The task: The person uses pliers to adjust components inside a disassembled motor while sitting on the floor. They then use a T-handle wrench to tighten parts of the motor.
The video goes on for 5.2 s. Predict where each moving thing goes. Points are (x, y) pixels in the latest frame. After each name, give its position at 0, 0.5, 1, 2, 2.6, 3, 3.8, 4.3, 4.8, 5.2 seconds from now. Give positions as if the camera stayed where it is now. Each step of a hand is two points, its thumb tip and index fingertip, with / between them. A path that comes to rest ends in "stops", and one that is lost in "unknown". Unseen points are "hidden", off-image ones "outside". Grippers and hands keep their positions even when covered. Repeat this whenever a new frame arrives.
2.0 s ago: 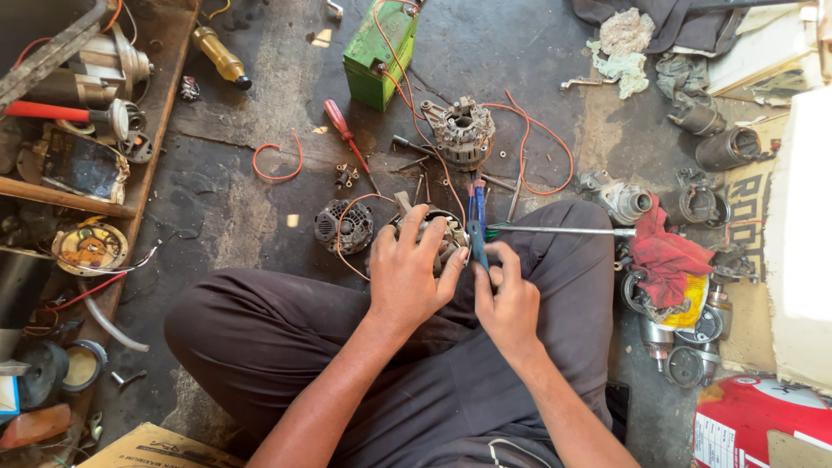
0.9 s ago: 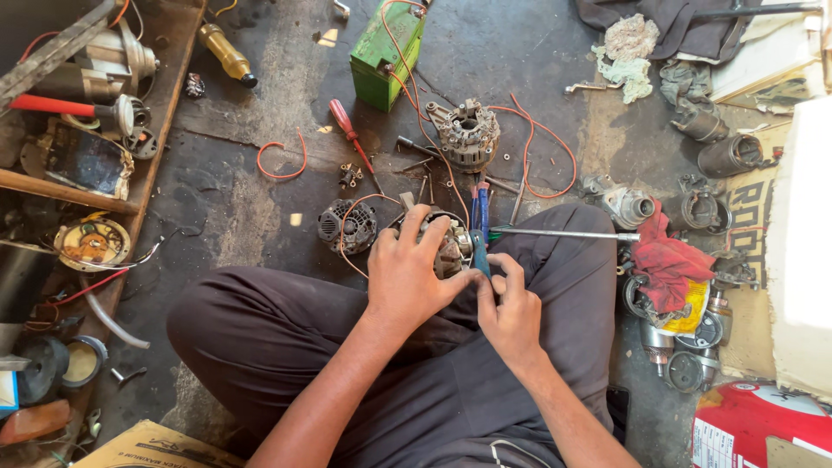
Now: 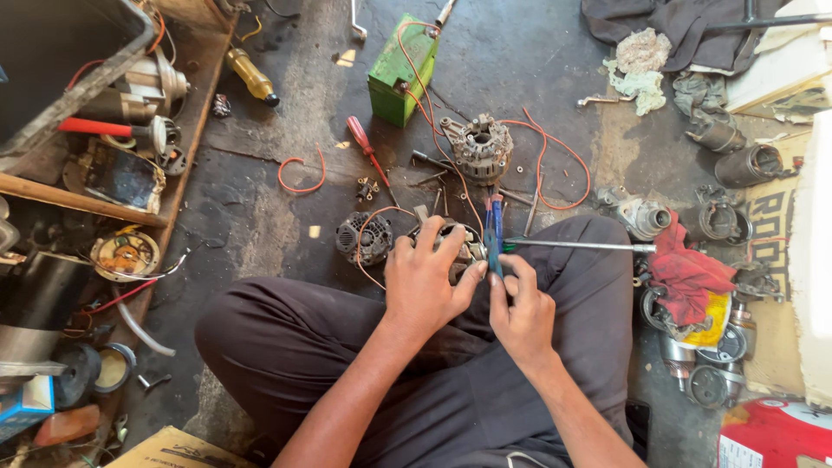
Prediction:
left hand: (480, 267)/(462, 231) (487, 270)/(463, 235) (483, 274)/(462, 233) (481, 274)/(461, 233) (479, 263)/(463, 231) (475, 257)/(464, 230) (480, 268)/(458, 229) (478, 261)/(459, 229) (472, 252)/(465, 227) (482, 276)/(458, 227)

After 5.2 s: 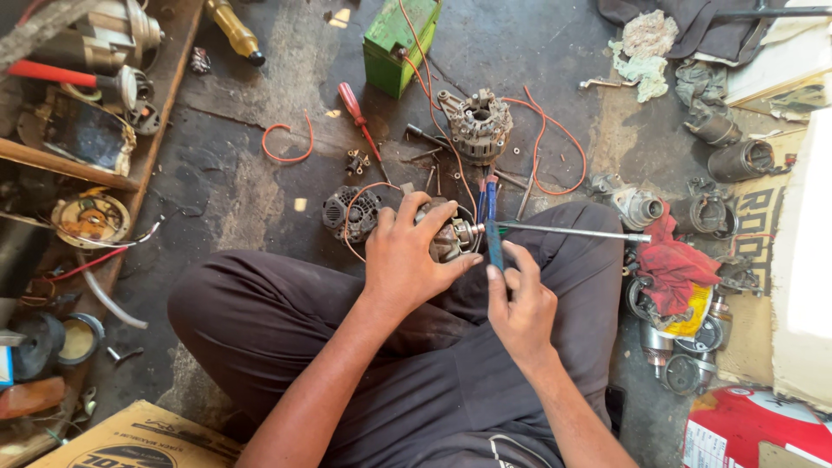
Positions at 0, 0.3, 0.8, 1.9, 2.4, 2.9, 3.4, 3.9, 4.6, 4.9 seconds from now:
flat blue hacksaw blade: (494, 246) (479, 228) (481, 234) (485, 227) (488, 229) (487, 229) (489, 232) (491, 238) (487, 237) (489, 228)
left hand: (474, 259)/(452, 206) (469, 248)/(449, 208) (466, 233)/(453, 208) (471, 246)/(452, 209) (479, 255)/(454, 208) (471, 253)/(452, 207) (472, 245)/(451, 207) (470, 236)/(455, 207) (472, 248)/(450, 208) (472, 244)/(451, 210)
right hand: (494, 268)/(509, 245) (481, 249)/(492, 225) (481, 253)/(492, 229) (489, 250)/(497, 223) (491, 251)/(499, 224) (491, 248)/(498, 223) (492, 252)/(498, 227) (492, 256)/(500, 231) (491, 255)/(501, 232) (492, 246)/(502, 221)

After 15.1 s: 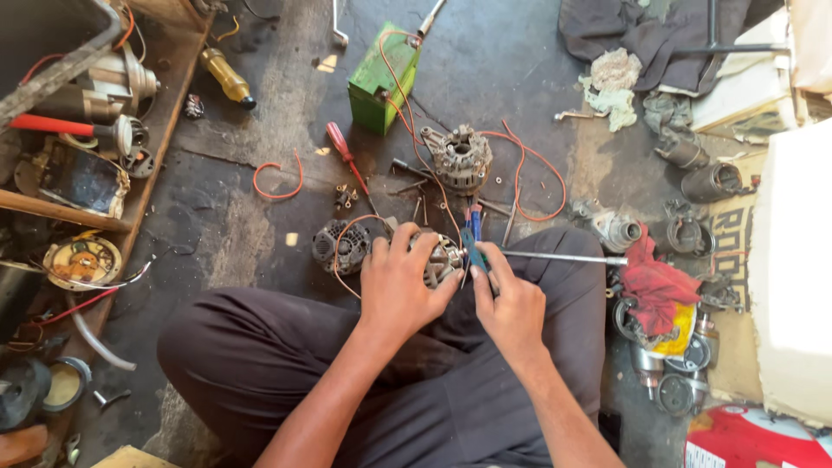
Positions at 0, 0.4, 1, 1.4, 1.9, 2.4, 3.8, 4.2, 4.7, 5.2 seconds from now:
flat blue hacksaw blade: (473, 252) (474, 254) (473, 250) (473, 255) (475, 256) (475, 262) (478, 268) stops
right hand: (476, 268)/(482, 243) (478, 270)/(482, 246) (478, 266)/(481, 241) (477, 272)/(481, 248) (479, 273)/(483, 251) (479, 278)/(484, 254) (481, 283)/(483, 260) stops

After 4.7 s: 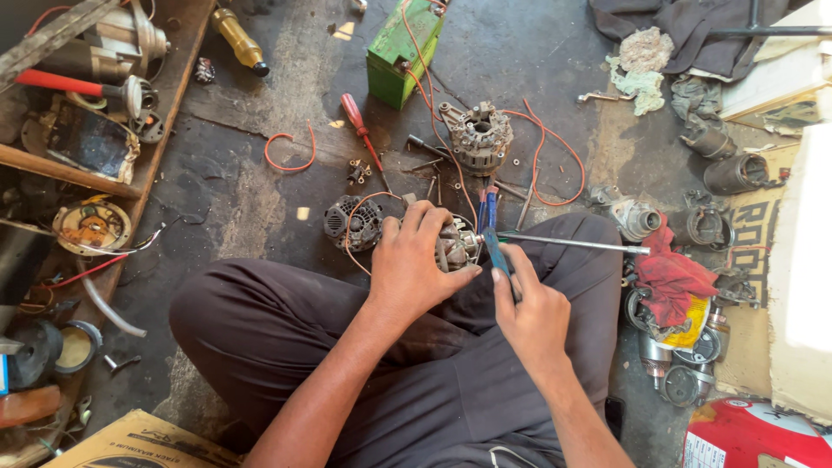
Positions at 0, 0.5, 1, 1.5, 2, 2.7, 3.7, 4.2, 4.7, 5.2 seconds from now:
flat blue hacksaw blade: (494, 251) (494, 254) (495, 254) (495, 254) (493, 256) (489, 233) (488, 235) (487, 245) hidden hidden
right hand: (498, 269)/(503, 246) (495, 270)/(503, 247) (496, 270)/(504, 248) (494, 270)/(503, 247) (494, 273)/(502, 250) (491, 252)/(499, 229) (490, 254)/(499, 231) (493, 271)/(503, 237) unknown

